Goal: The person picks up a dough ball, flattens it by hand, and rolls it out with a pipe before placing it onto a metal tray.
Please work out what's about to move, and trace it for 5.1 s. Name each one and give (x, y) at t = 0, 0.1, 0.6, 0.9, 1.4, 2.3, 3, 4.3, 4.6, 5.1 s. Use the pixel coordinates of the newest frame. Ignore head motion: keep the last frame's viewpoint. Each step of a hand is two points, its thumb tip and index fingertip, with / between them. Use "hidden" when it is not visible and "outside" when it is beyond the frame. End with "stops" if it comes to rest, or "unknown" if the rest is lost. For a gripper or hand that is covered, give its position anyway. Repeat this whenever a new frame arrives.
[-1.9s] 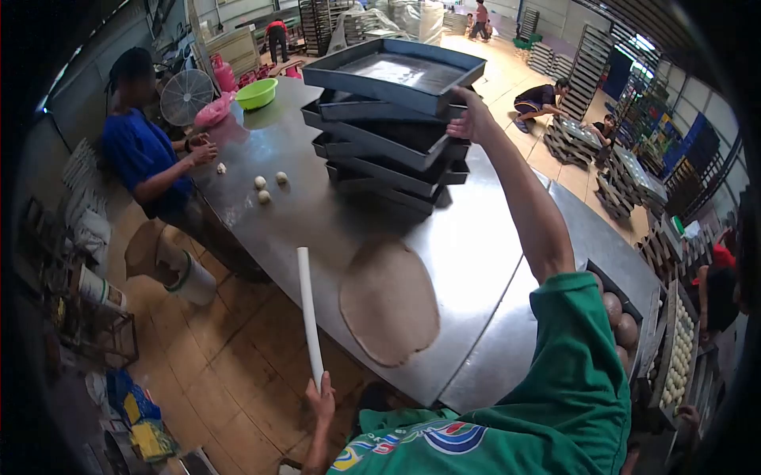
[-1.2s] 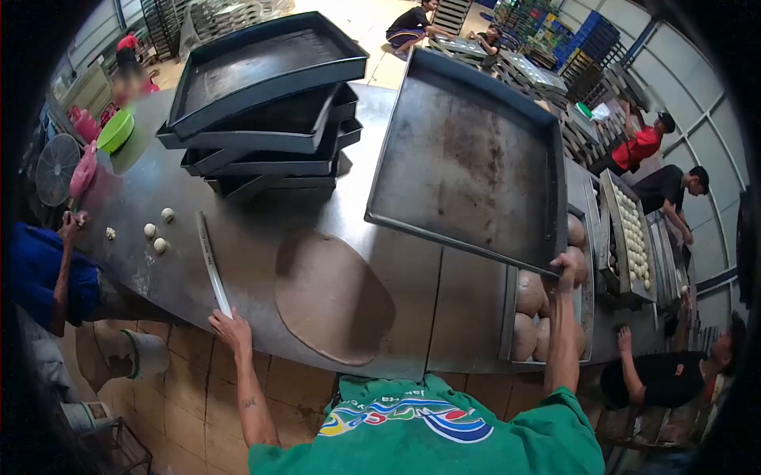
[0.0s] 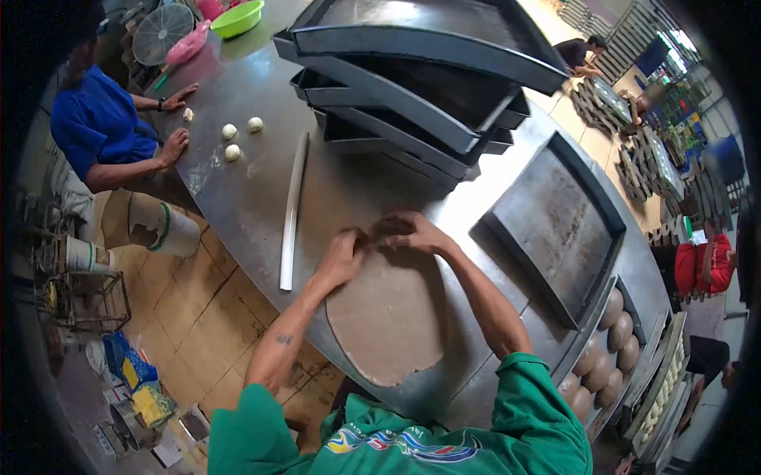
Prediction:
brown dough sheet: (386, 309) (386, 310) (394, 332) (485, 399) (696, 277) (592, 237) stops
brown dough ball: (609, 388) (609, 388) (609, 388) (609, 388) (609, 388) (609, 388) (609, 388) (569, 434) (532, 402) (432, 307)
dark metal baking tray: (556, 226) (556, 226) (556, 226) (556, 226) (556, 226) (572, 230) (648, 324) stops
left hand: (370, 245)/(361, 230) (375, 256)/(366, 242) (393, 286)/(380, 280) (555, 354)/(545, 337) (720, 236)/(718, 212) (595, 162)/(588, 159) (552, 389)/(544, 390) (596, 453)/(595, 439) (569, 468)/(563, 448) (411, 378)/(394, 350)
right hand: (389, 242)/(387, 218) (384, 254)/(375, 230) (424, 278)/(435, 271) (599, 354)/(625, 351) (723, 253)/(732, 254) (618, 209)/(615, 217) (578, 464)/(576, 465) (608, 468)/(603, 453) (585, 439)/(567, 427) (491, 348)/(481, 325)

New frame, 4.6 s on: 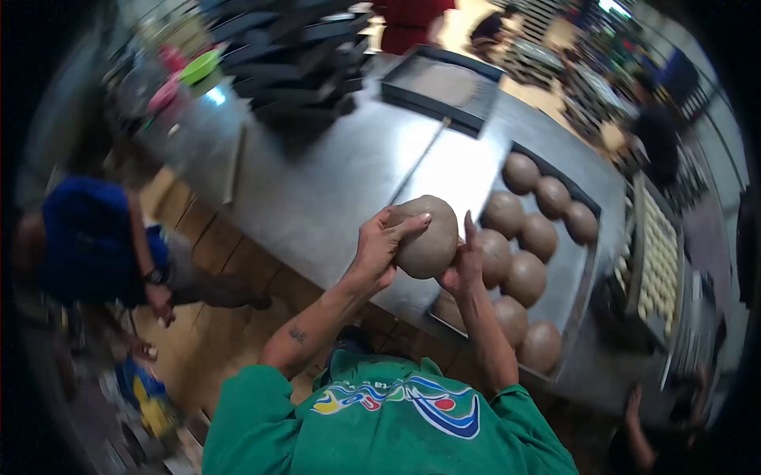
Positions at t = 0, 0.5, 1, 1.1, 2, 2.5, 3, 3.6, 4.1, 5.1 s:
white plastic pipe: (234, 164) (234, 164) (234, 164) (234, 164) (234, 164) (234, 164) (298, 189) (329, 230) (313, 187) (326, 239)
brown dough ball: (424, 236) (304, 167) (324, 203) (324, 206) (318, 195) (314, 196) (320, 208) stops
left hand: (419, 218)/(412, 210) (252, 152)/(252, 153) (306, 154)/(314, 166) (307, 158)/(317, 175) (308, 194)/(297, 179) (262, 184)/(251, 176) (287, 231)/(278, 221) (282, 237)/(269, 227) (250, 169)/(244, 164) (276, 237)/(262, 225)
right hand: (460, 214)/(431, 211) (298, 133)/(308, 140) (316, 178)/(310, 195) (313, 176)/(313, 194) (313, 195)/(306, 179) (311, 173)/(322, 166) (284, 203)/(286, 195) (356, 214)/(357, 200) (335, 136)/(344, 134) (343, 195)/(359, 171)

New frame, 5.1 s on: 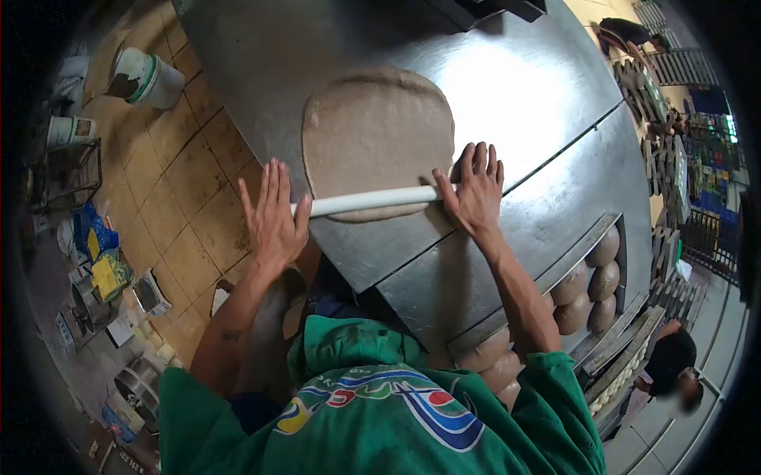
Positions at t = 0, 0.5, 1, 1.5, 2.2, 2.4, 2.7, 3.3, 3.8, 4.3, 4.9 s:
white plastic pipe: (372, 199) (379, 239) (371, 123) (386, 65) (415, 19) stops
dark metal baking tray: hidden hidden hidden hidden hidden hidden hidden hidden hidden (583, 133) (553, 127)
left hand: (304, 196)/(284, 163) (311, 274)/(305, 248) (282, 74)/(273, 55) (308, 11)/outside outside (356, 16)/(349, 19) (332, 41)/(328, 38) (347, 28)/(358, 17) outside (550, 76)/(561, 93) (471, 97)/(468, 90)
right hand: (438, 173)/(476, 145) (458, 233)/(479, 206) (485, 103)/(491, 96) (486, 46)/(498, 42) (538, 24)/(553, 34) (460, 67)/(465, 63) (459, 104)/(471, 95) unknown

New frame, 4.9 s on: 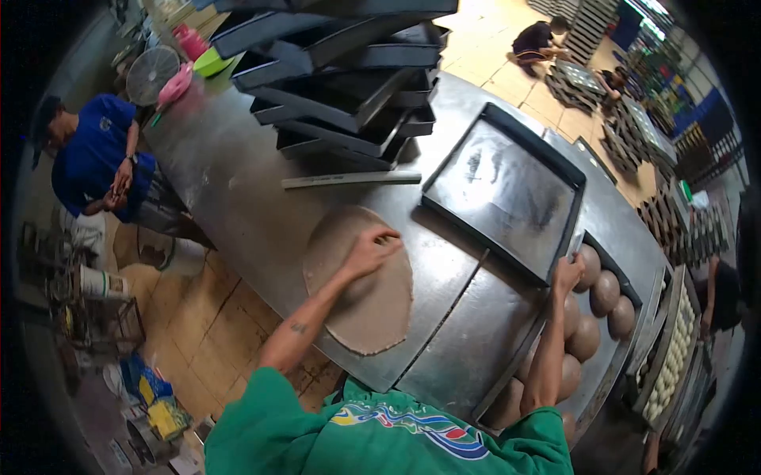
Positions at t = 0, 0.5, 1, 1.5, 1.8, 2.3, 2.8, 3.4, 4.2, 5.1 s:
brown dough ball: (359, 281) (362, 287) (361, 297) (491, 264) (595, 169) (578, 140) (485, 210) (485, 210) (485, 210) hidden
dark metal baking tray: (505, 194) (525, 206) (525, 206) (525, 206) (525, 206) (525, 206) (504, 208) (499, 229) stops
dark metal baking tray: outside outside outside outside outside hidden hidden outside (555, 177) (517, 173)
left hand: (398, 239)/(396, 233) (335, 222)/(332, 215) (339, 242)/(326, 238) (557, 173)/(527, 131) (638, 123)/(621, 98) (606, 94)/(600, 86) (529, 115)/(523, 119) (444, 136)/(445, 141) (477, 176)/(481, 167) (541, 386)/(545, 380)
right hand: (564, 256)/(567, 249) (343, 220)/(341, 208) (357, 231)/(361, 220) (606, 165)/(625, 161) (655, 136)/(659, 141) (628, 107)/(633, 119) (571, 154)/(573, 163) outside (627, 259)/(627, 258) (582, 370)/(578, 380)

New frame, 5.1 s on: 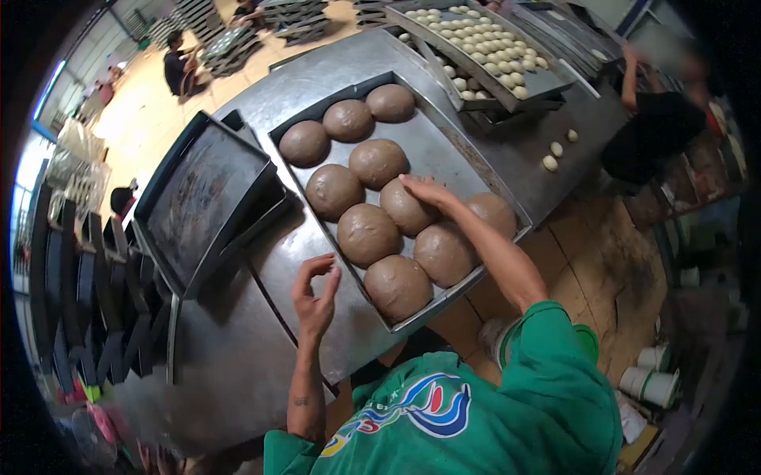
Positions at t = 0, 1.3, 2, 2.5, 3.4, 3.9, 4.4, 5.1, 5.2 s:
white plastic pipe: (172, 338) (172, 338) (172, 338) (172, 338) (153, 336) (215, 425) (242, 396) (223, 396) (223, 391)
brown dough ball: (410, 205) (170, 350) (228, 380) (232, 376) stops
left hand: (334, 270)/(330, 262) (136, 394)/(136, 376) (213, 383)/(201, 384) (215, 388)/(202, 384) (260, 426)/(239, 423) (236, 454)/(217, 463) (253, 432)/(244, 433) (224, 424)/(216, 421) (217, 420)/(210, 418)
right hand: (400, 180)/(427, 180) (145, 306)/(142, 296) (223, 387)/(203, 380) (219, 378)/(202, 369) (166, 320)/(142, 318) (210, 410)/(205, 409) (245, 352)/(230, 337) (211, 351)/(214, 337) (209, 344)/(211, 328)

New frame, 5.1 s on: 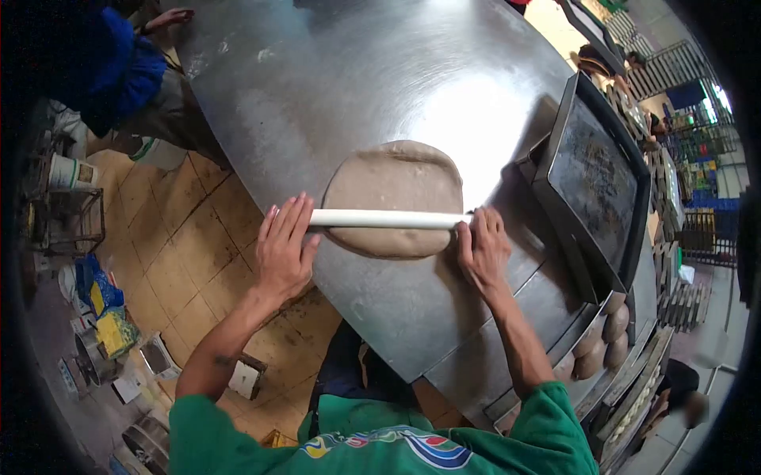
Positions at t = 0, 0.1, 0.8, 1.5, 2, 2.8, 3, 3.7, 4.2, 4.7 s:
white plastic pipe: (383, 220) (383, 215) (394, 344) (398, 286) (393, 153) (402, 108) (412, 235) (426, 405) (553, 362) (590, 340)
dark metal baking tray: (561, 237) (561, 237) (561, 237) (561, 237) (561, 237) (561, 237) (561, 237) (561, 237) (561, 237) (536, 152)
dark metal baking tray: (597, 178) (597, 178) (597, 178) (597, 178) (597, 178) (597, 178) (597, 178) (597, 178) (597, 178) (567, 111)
left hand: (318, 213)/(311, 184) (317, 191)/(308, 166) (330, 322)/(317, 295) (305, 242)/(301, 218) (313, 134)/(308, 117) (326, 67)/(329, 70) (316, 225)/(315, 200) (321, 363)/(332, 358) (530, 243)/(527, 227) (541, 171)/(552, 167)
right hand: (462, 207)/(476, 207) (467, 198)/(481, 197) (452, 306)/(471, 295) (484, 242)/(489, 222) (471, 138)/(476, 132) (472, 103)/(477, 116) (469, 246)/(479, 241) (450, 366)/(466, 349) (489, 391)/(514, 385) (561, 226)/(592, 224)

